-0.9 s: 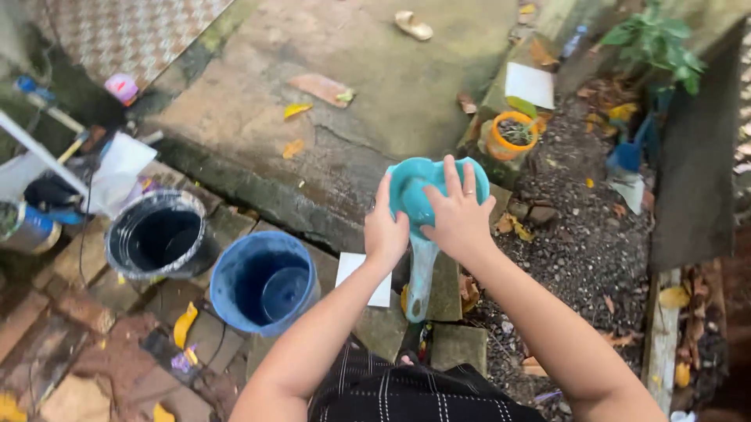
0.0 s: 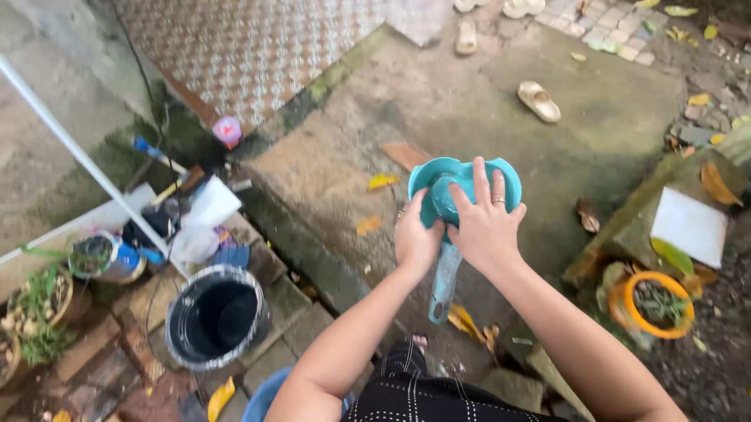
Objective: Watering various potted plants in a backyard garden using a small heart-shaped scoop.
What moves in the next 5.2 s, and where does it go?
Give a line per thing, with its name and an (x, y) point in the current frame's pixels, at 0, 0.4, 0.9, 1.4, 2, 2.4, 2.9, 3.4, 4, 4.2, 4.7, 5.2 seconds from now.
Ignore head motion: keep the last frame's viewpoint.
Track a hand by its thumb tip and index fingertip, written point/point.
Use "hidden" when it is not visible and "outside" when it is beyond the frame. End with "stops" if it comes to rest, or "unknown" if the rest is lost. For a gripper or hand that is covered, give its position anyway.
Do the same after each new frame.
teal heart-shaped water scoop: (458, 202) (422, 95) (377, 13) (297, 13) (204, 31) (160, 76) (174, 128) (183, 159) (177, 158) stops
blue tap handle: (142, 145) (142, 145) (142, 145) (142, 145) (142, 145) (142, 145) (142, 143) hidden hidden hidden (164, 164) (165, 165)
left hand: (440, 217)/(424, 186) (408, 119)/(398, 95) (371, 42)/(332, 23) (305, 44)/(276, 46) (217, 37)/(198, 51) (181, 86)/(173, 101) (182, 127)/(181, 146) (192, 156)/(194, 174) (188, 155)/(184, 171) stops
right hand: (450, 230)/(452, 185) (420, 123)/(414, 80) (387, 34)/(369, 7) (315, 18)/(291, 3) (221, 30)/(196, 28) (168, 60)/(147, 65) (138, 106)/(127, 113) (146, 140)/(139, 143) (148, 137)/(146, 144) stops

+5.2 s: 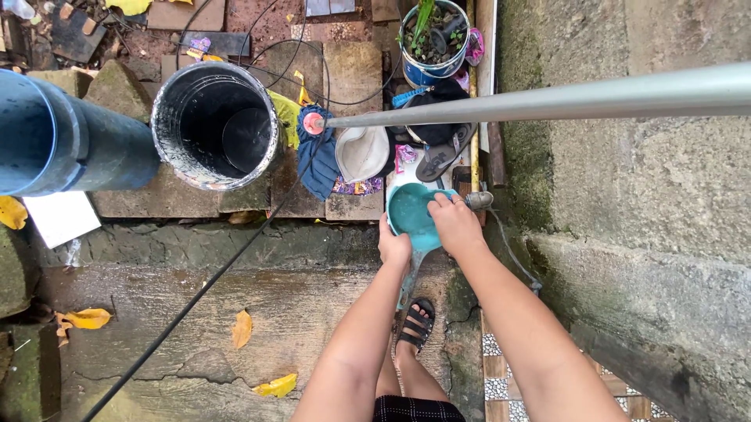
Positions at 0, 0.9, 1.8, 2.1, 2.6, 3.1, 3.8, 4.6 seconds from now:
left hand: (404, 237)/(385, 212) (398, 240)/(383, 214) (395, 241)/(382, 213) (393, 241)/(381, 214) stops
right hand: (444, 218)/(436, 209) (451, 215)/(441, 207) (448, 215)/(440, 206) (450, 216)/(440, 207) (449, 218)/(441, 209) (449, 220)/(439, 210) (449, 217)/(437, 211) (434, 221)/(443, 189)

